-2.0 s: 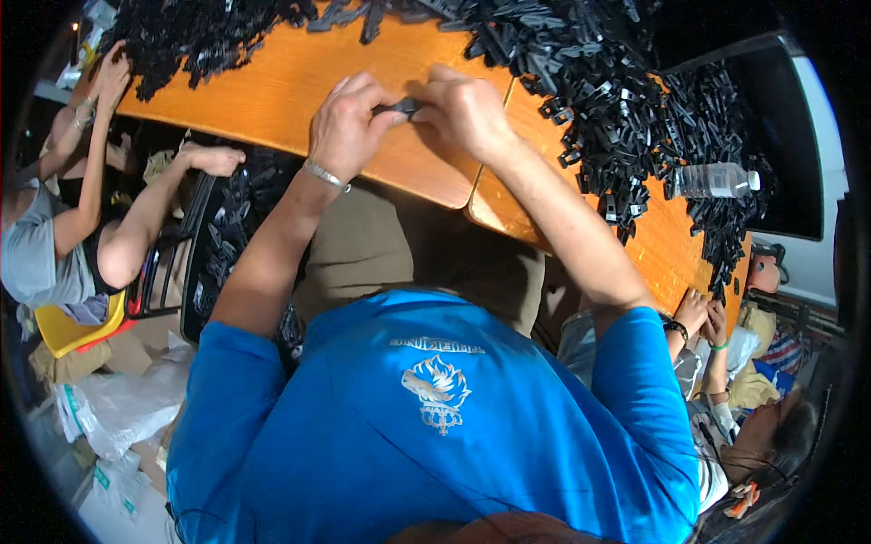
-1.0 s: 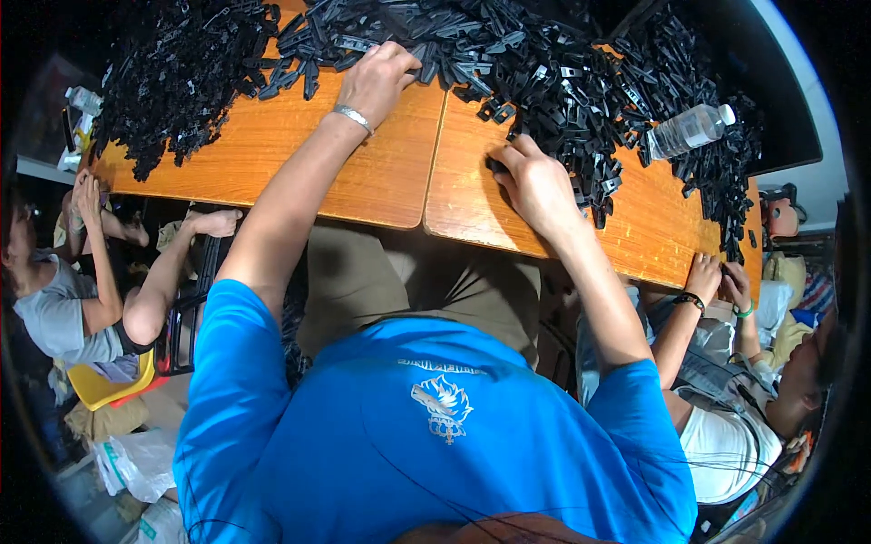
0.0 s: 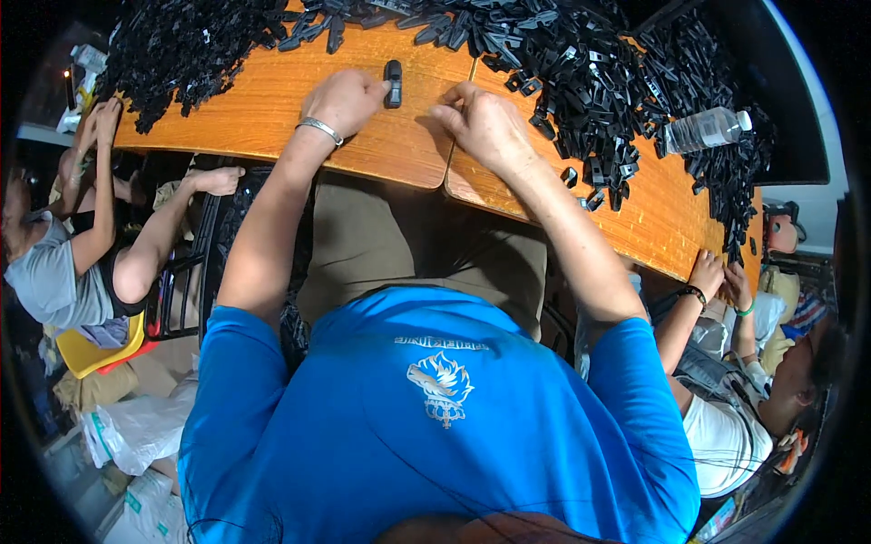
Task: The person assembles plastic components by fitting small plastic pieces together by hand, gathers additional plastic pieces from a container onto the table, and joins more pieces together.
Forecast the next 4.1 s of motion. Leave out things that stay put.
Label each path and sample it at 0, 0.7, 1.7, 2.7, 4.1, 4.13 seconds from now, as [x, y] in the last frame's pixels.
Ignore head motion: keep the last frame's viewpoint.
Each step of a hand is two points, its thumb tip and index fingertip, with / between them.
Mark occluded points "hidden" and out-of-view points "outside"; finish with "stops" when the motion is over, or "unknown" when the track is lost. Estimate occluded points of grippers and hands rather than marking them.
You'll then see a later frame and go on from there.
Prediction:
long black plastic clip body: [393, 84] [400, 103] hidden hidden hidden hidden
small black plastic clip lever: [465, 104] [444, 111] hidden hidden hidden hidden
left hand: [390, 87]/[372, 102] [383, 111]/[383, 97] [275, 158]/[285, 136] [389, 82]/[382, 70] [336, 108]/[347, 86] [359, 94]/[369, 73]
right hand: [435, 109]/[453, 104] [444, 125]/[442, 105] [459, 115]/[470, 101] [441, 146]/[442, 126] [531, 92]/[524, 80] [532, 92]/[524, 79]

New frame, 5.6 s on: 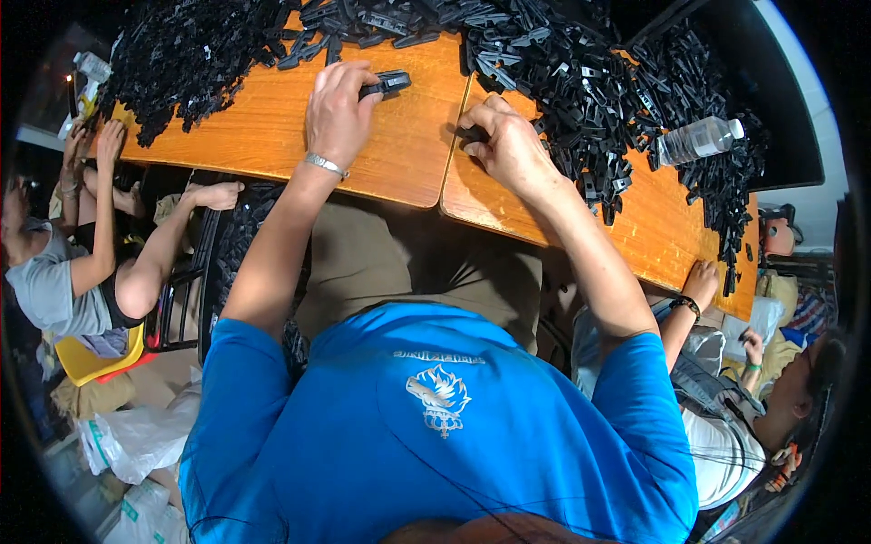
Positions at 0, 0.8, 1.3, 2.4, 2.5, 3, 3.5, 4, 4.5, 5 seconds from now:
long black plastic clip body: [381, 88] [392, 132] [321, 176] hidden hidden hidden hidden hidden hidden hidden
small black plastic clip lever: [472, 133] [425, 124] hidden hidden hidden hidden hidden hidden hidden hidden
long black plastic clip body: [391, 78] [378, 79] [378, 79] [401, 112] stops
small black plastic clip lever: hidden hidden hidden hidden hidden [429, 175] [435, 169] [429, 168] [423, 169] [428, 108]
left hand: [373, 91]/[371, 78] [386, 139]/[378, 128] [308, 183]/[306, 170] [401, 116]/[406, 97] [409, 127]/[414, 107] [404, 136]/[409, 123] [398, 156]/[404, 144] [418, 175]/[421, 155] [413, 165]/[413, 165] [386, 123]/[382, 110]
right hand: [471, 143]/[466, 124] [432, 131]/[424, 115] [434, 145]/[427, 128] [440, 137]/[449, 117] [423, 133]/[437, 120] [442, 150]/[451, 135] [421, 176]/[427, 163] [437, 158]/[426, 151] [431, 181]/[420, 157] [433, 119]/[429, 100]

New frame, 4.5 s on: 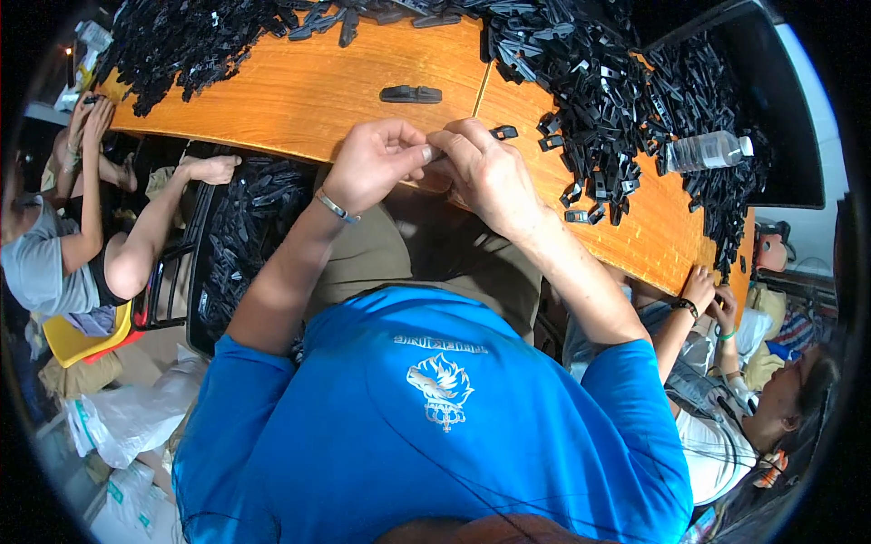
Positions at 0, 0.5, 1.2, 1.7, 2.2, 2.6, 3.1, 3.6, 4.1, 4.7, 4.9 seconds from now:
long black plastic clip body: [411, 94] [409, 96] [338, 155] hidden hidden hidden hidden hidden hidden hidden hidden
small black plastic clip lever: [435, 154] [443, 91] hidden hidden hidden hidden hidden hidden hidden hidden hidden
long black plastic clip body: hidden hidden hidden [475, 72] [457, 84] [427, 86] [438, 94] [434, 96] [429, 98] hidden hidden
small black plastic clip lever: hidden hidden hidden hidden hidden hidden [503, 112] [472, 95] hidden hidden hidden
left hand: [426, 149]/[425, 149] [397, 103]/[394, 90] [319, 162]/[322, 146] [376, 138]/[380, 121] [443, 95]/[449, 81] [416, 82]/[414, 77] [426, 104]/[429, 88] [426, 103]/[424, 89] [414, 101]/[411, 90] [431, 60]/[441, 31] [457, 48]/[468, 26]
right hand: [443, 166]/[434, 141] [446, 103]/[444, 83] [471, 105]/[470, 90] [489, 84]/[487, 68] [500, 92]/[495, 82] [505, 96]/[495, 83] [508, 117]/[507, 103] [466, 108]/[468, 87] [442, 108]/[440, 91] [502, 153]/[497, 134] [502, 155]/[503, 140]

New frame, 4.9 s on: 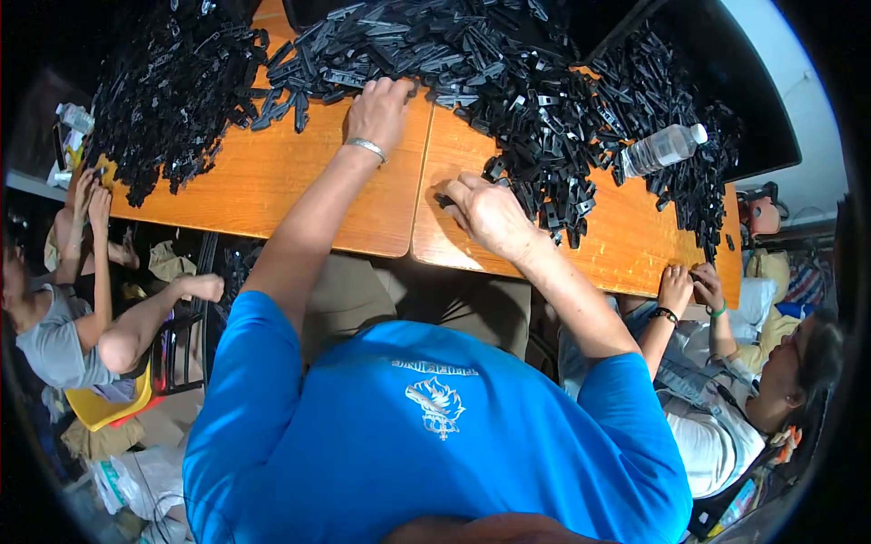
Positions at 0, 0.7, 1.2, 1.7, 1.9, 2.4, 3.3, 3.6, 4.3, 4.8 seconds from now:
small black plastic clip lever: [445, 200] [410, 167] [388, 162] hidden hidden hidden hidden hidden hidden hidden
long black plastic clip body: [411, 90] [380, 170] [374, 166] hidden hidden hidden hidden hidden hidden hidden
long black plastic clip body: hidden hidden hidden hidden hidden hidden [389, 179] [387, 185] [395, 213] [380, 217]
small black plastic clip lever: hidden hidden hidden hidden hidden hidden [430, 197] [433, 204] [438, 195] [410, 213]
long black plastic clip body: hidden hidden hidden hidden hidden [283, 146] [273, 165] stops
left hand: [403, 110]/[409, 87] [376, 176]/[376, 158] [369, 175]/[364, 166] [243, 227]/[245, 209] [278, 117]/[271, 93] [341, 95]/[327, 77] [376, 178]/[382, 164] [382, 200]/[375, 190] [376, 215]/[387, 197] [372, 225]/[367, 211]
right hand: [454, 208]/[453, 194] [419, 177]/[424, 163] [395, 170]/[392, 157] [440, 195]/[437, 183] [502, 190]/[500, 172] [486, 190]/[481, 162] [446, 208]/[436, 191] [448, 214]/[436, 197] [449, 204]/[445, 190] [418, 223]/[413, 205]

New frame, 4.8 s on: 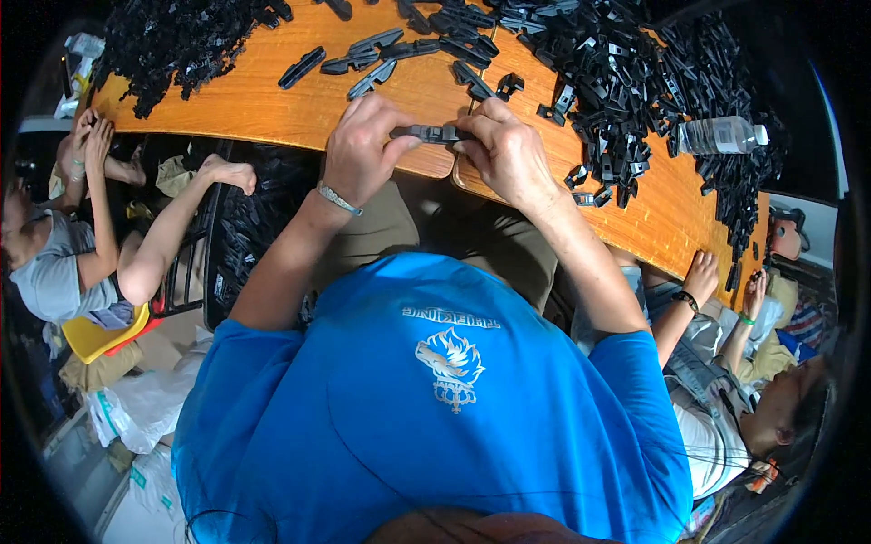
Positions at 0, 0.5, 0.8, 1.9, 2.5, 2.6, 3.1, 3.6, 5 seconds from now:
long black plastic clip body: [421, 133] [369, 156] hidden hidden hidden hidden hidden hidden hidden
long black plastic clip body: [472, 80] [472, 80] [472, 80] [400, 117] [411, 115] [405, 116] [395, 118] hidden hidden
small black plastic clip lever: [509, 86] [509, 86] [507, 85] [495, 80] [479, 100] [475, 106] [424, 108] hidden hidden
long black plastic clip body: [372, 79] [372, 79] [372, 79] [372, 79] [372, 79] [372, 79] [372, 79] [372, 79] [359, 114]
left hand: [410, 141]/[407, 124] [348, 168]/[344, 152] [383, 112]/[398, 87] [389, 125]/[380, 112] [417, 118]/[414, 93] [404, 122]/[400, 98] [392, 127]/[382, 114] [272, 196]/[273, 174] [354, 126]/[346, 113]
right hand: [463, 146]/[461, 125] [430, 147]/[427, 133] [518, 80]/[525, 78] [496, 90]/[506, 73] [481, 116]/[489, 94] [473, 123]/[477, 101] [430, 119]/[417, 103] [458, 126]/[450, 102] [403, 110]/[392, 89]

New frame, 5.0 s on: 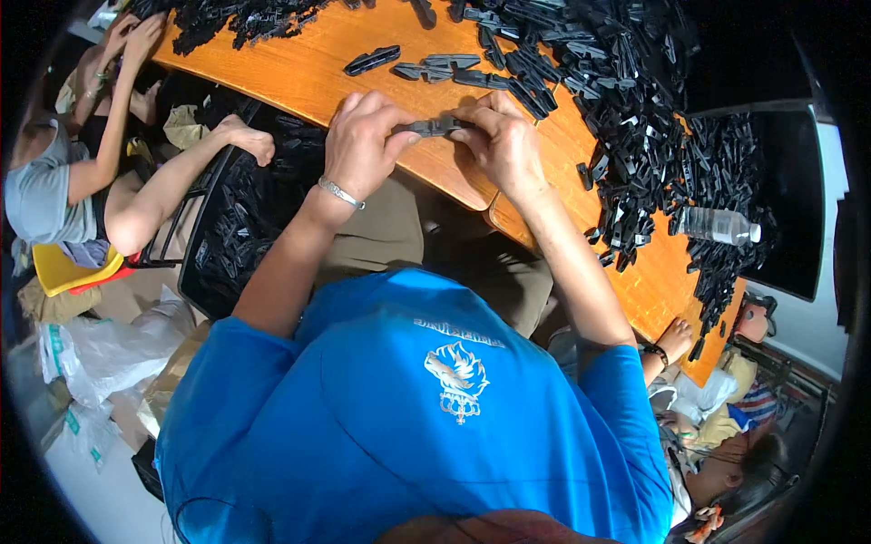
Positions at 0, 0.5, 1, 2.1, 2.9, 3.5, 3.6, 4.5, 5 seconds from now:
long black plastic clip body: [423, 128] [393, 148] hidden hidden hidden hidden hidden hidden hidden
long black plastic clip body: [421, 72] [421, 72] [421, 72] [421, 72] [436, 122] [383, 142] hidden hidden hidden
small black plastic clip lever: hidden hidden [578, 169] [458, 179] [466, 122] hidden hidden hidden hidden
long black plastic clip body: [480, 80] [480, 80] [480, 80] [480, 80] [480, 80] [480, 80] [480, 80] [482, 100] [475, 117]
left hand: [407, 136]/[404, 120] [369, 156]/[367, 141] [391, 102]/[398, 80] [446, 178]/[450, 166] [422, 129]/[423, 114] [357, 150]/[360, 137] [306, 166]/[313, 148] [469, 105]/[471, 92] [462, 121]/[467, 105]
right hand: [458, 135]/[456, 113] [449, 159]/[443, 142] [574, 179]/[581, 165] [460, 172]/[464, 168] [470, 136]/[470, 117] [444, 151]/[445, 137] [497, 164]/[495, 153] [556, 149]/[562, 131] [569, 142]/[566, 119]

